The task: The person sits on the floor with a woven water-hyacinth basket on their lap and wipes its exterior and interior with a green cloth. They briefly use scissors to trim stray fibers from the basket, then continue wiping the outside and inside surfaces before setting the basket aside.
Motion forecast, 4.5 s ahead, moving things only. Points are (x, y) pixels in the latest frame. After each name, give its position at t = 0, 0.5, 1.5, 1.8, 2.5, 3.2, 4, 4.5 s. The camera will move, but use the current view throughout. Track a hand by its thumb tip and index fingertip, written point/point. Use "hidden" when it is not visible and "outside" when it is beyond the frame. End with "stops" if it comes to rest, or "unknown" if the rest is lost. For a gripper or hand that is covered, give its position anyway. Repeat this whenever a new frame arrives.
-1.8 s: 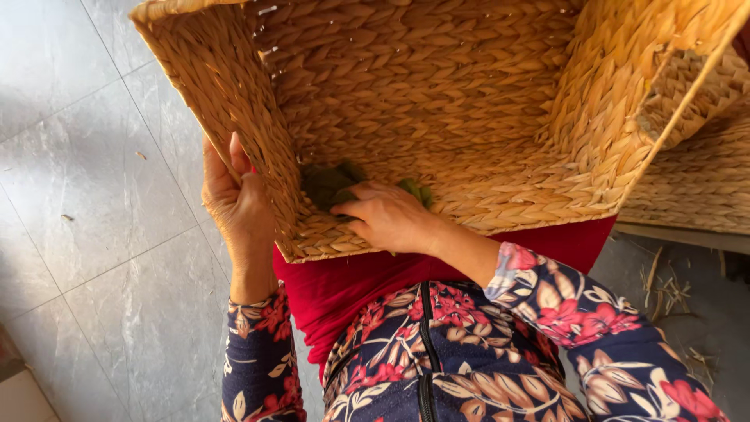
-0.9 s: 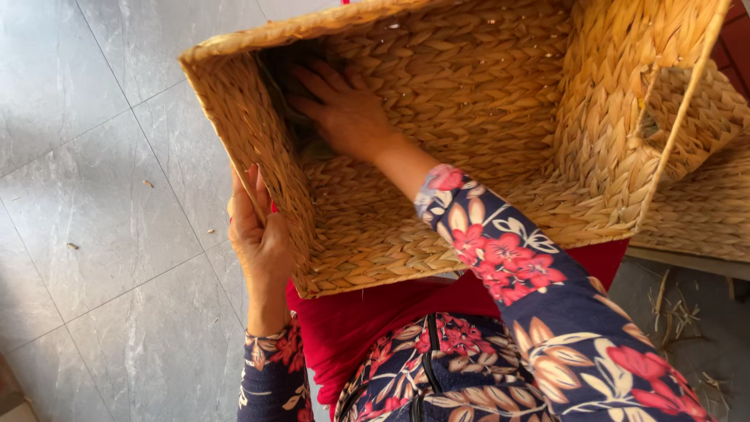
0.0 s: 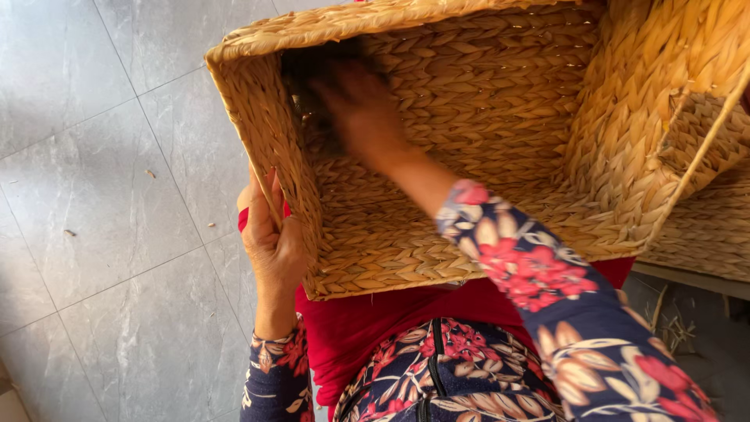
green cloth: (322, 82) (553, 45) (501, 58) (463, 74) (506, 118) (340, 182) (376, 191) (490, 168)
right hand: (347, 107)/(326, 73) (551, 73)/(561, 22) (517, 85)/(526, 48) (475, 112)/(474, 77) (532, 135)/(517, 110) (367, 191)/(352, 185) (385, 209)/(372, 198) (516, 179)/(489, 167)

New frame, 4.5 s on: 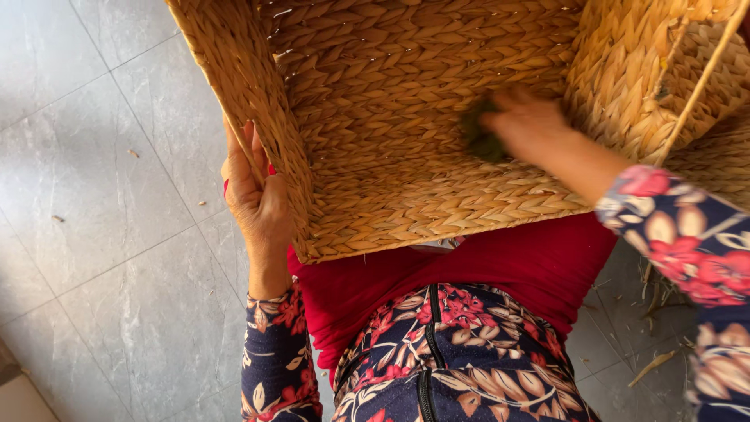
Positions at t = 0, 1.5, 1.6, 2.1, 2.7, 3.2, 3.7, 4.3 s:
rectangular woven basket: (439, 76) (437, 86) (441, 90) (461, 76) (447, 83) (447, 81) (433, 91) (418, 95)
green cloth: (484, 127) outside (338, 8) outside (342, 6) (490, 4) (379, 72) (403, 83)
left hand: (276, 183)/(231, 120) (267, 169)/(224, 102) (264, 166)/(221, 105) (276, 165)/(235, 96) (265, 181)/(224, 105) (264, 159)/(223, 96) (250, 172)/(206, 106) (248, 171)/(202, 108)
right hand: (511, 137)/(483, 126) (399, 49)/(383, 20) (358, 68)/(334, 41) (517, 16)/outside (357, 56)/(329, 30) (478, 48)/outside (415, 80)/(396, 66) (427, 123)/(411, 89)

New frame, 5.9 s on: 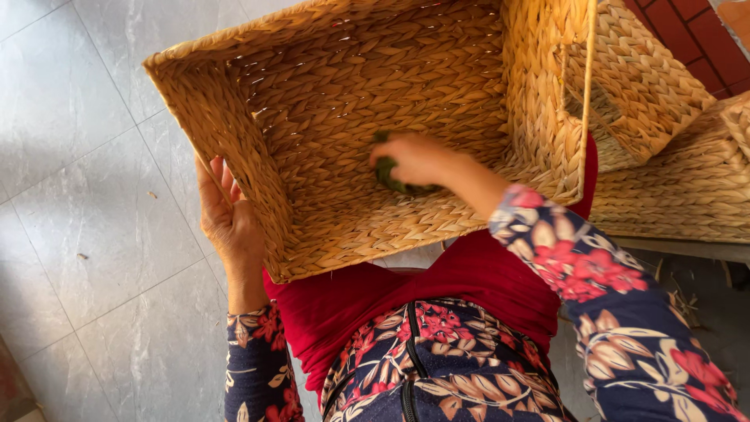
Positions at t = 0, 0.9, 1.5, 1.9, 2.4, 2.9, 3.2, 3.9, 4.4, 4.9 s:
rectangular woven basket: (381, 123) (396, 151) (388, 158) (392, 150) (393, 158) (385, 149) (361, 137) (242, 15) outside outside
green cloth: (396, 172) (563, 107) (525, 136) (584, 114) (595, 135) (602, 114) (602, 103) (555, 103) (530, 107) (514, 105)
left hand: (240, 206)/(196, 149) (251, 193)/(250, 165) (262, 212)/(247, 180) (280, 229)/(266, 195) (457, 242)/(459, 214) (545, 158)/(520, 110) (522, 106)/(512, 62) outside outside (225, 28)/(221, 16)
right hand: (399, 176)/(374, 167) (595, 114)/(607, 91) (558, 136)/(564, 117) (628, 123)/(608, 99) (645, 134)/(621, 105) (657, 122)/(626, 86) (651, 108)/(620, 66) (600, 98)/(576, 71) (572, 100)/(551, 79) (550, 93)/(531, 76)

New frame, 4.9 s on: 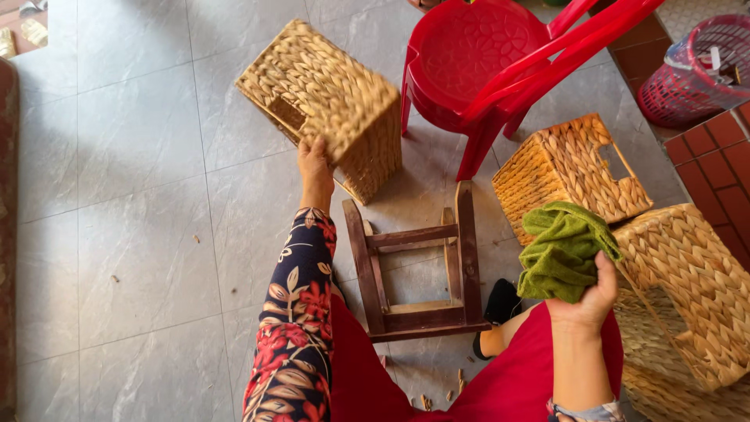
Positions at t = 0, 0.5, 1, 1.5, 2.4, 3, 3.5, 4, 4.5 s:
rectangular woven basket: (328, 111) (353, 188) stops
green cloth: (565, 249) (527, 252) (498, 251) (446, 267) (439, 247) (469, 256) (452, 245) stops
left hand: (320, 121)/(320, 111) (349, 166)/(337, 147) (439, 269)/(444, 262) (422, 240)/(428, 232) (383, 206)/(398, 200) (448, 257)/(452, 228) (434, 244)/(437, 215) (393, 209)/(397, 196) (384, 224)/(387, 212)
right hand: (603, 250)/(586, 227) (570, 252)/(552, 228) (537, 246)/(525, 226) (456, 278)/(457, 237) (497, 253)/(499, 247) (467, 263)/(491, 223) (479, 252)/(480, 241) (547, 244)/(546, 226) (532, 236)/(534, 230)

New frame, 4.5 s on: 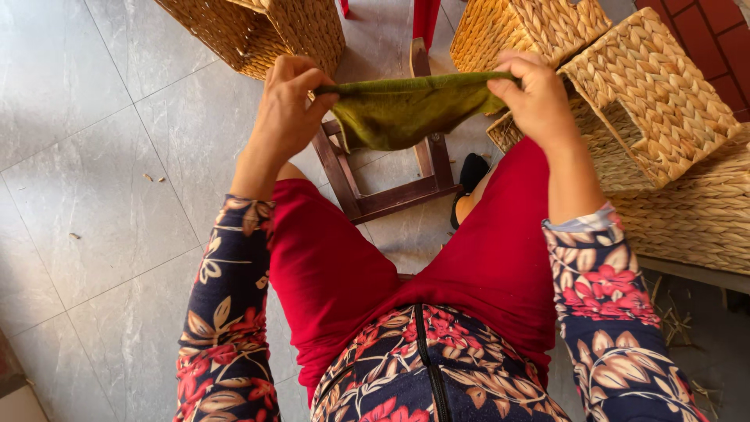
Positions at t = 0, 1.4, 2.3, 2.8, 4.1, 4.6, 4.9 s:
green cloth: (410, 109) (422, 131) (422, 153) (471, 114) (621, 101) (653, 130) (673, 148)
rectangular woven basket: (639, 105) (639, 105) (639, 105) (639, 105) (675, 116) (469, 90) (474, 113)
left hand: (332, 98)/(332, 82) (357, 132)/(351, 124) (410, 151)/(410, 136) (443, 121)/(441, 97) (412, 183)/(409, 166) (390, 160)/(362, 120) (320, 167)/(303, 130)
right hand: (491, 82)/(492, 75) (466, 108)/(465, 106) (436, 145)/(435, 113) (456, 129)/(484, 87) (687, 74)/(653, 53) unknown

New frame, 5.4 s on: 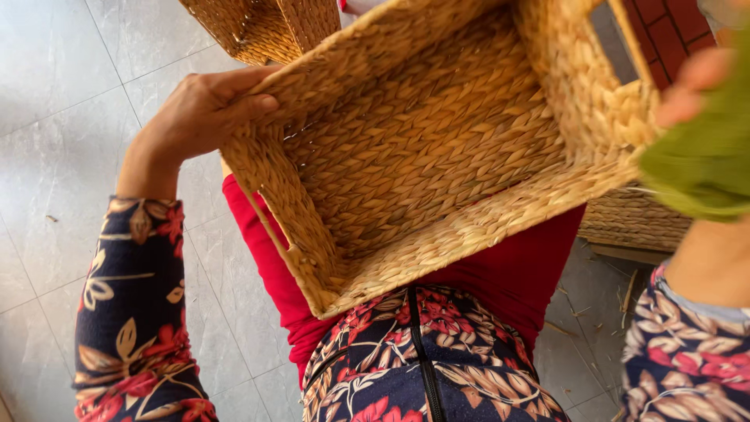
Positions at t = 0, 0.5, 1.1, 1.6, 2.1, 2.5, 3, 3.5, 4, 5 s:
green cloth: (705, 152) (632, 139) (606, 155) (547, 143) (370, 158) (553, 144) (542, 141) (495, 131) (411, 156) (554, 115)
rectangular woven basket: (434, 147) (422, 144) (423, 158) (419, 162) (425, 164) (411, 170) (405, 169) (409, 161) (423, 163) (412, 168)
left hand: (269, 100)/(274, 71) (257, 103)/(255, 77) (246, 176)/(249, 147) (257, 150)/(269, 124) (259, 150)/(267, 123) (349, 235)/(352, 230) (421, 232)/(433, 240) (267, 145)/(258, 120) (277, 152)/(276, 126) (272, 157)/(274, 130)
right hand: (647, 100)/(652, 53) (648, 122)/(614, 102) (621, 149)/(618, 128) (542, 139)/(593, 96) (399, 169)/(384, 133) (564, 134)/(580, 106) (552, 134)/(585, 103) (478, 141)/(520, 102) (437, 172)/(417, 151) (554, 124)/(576, 87)

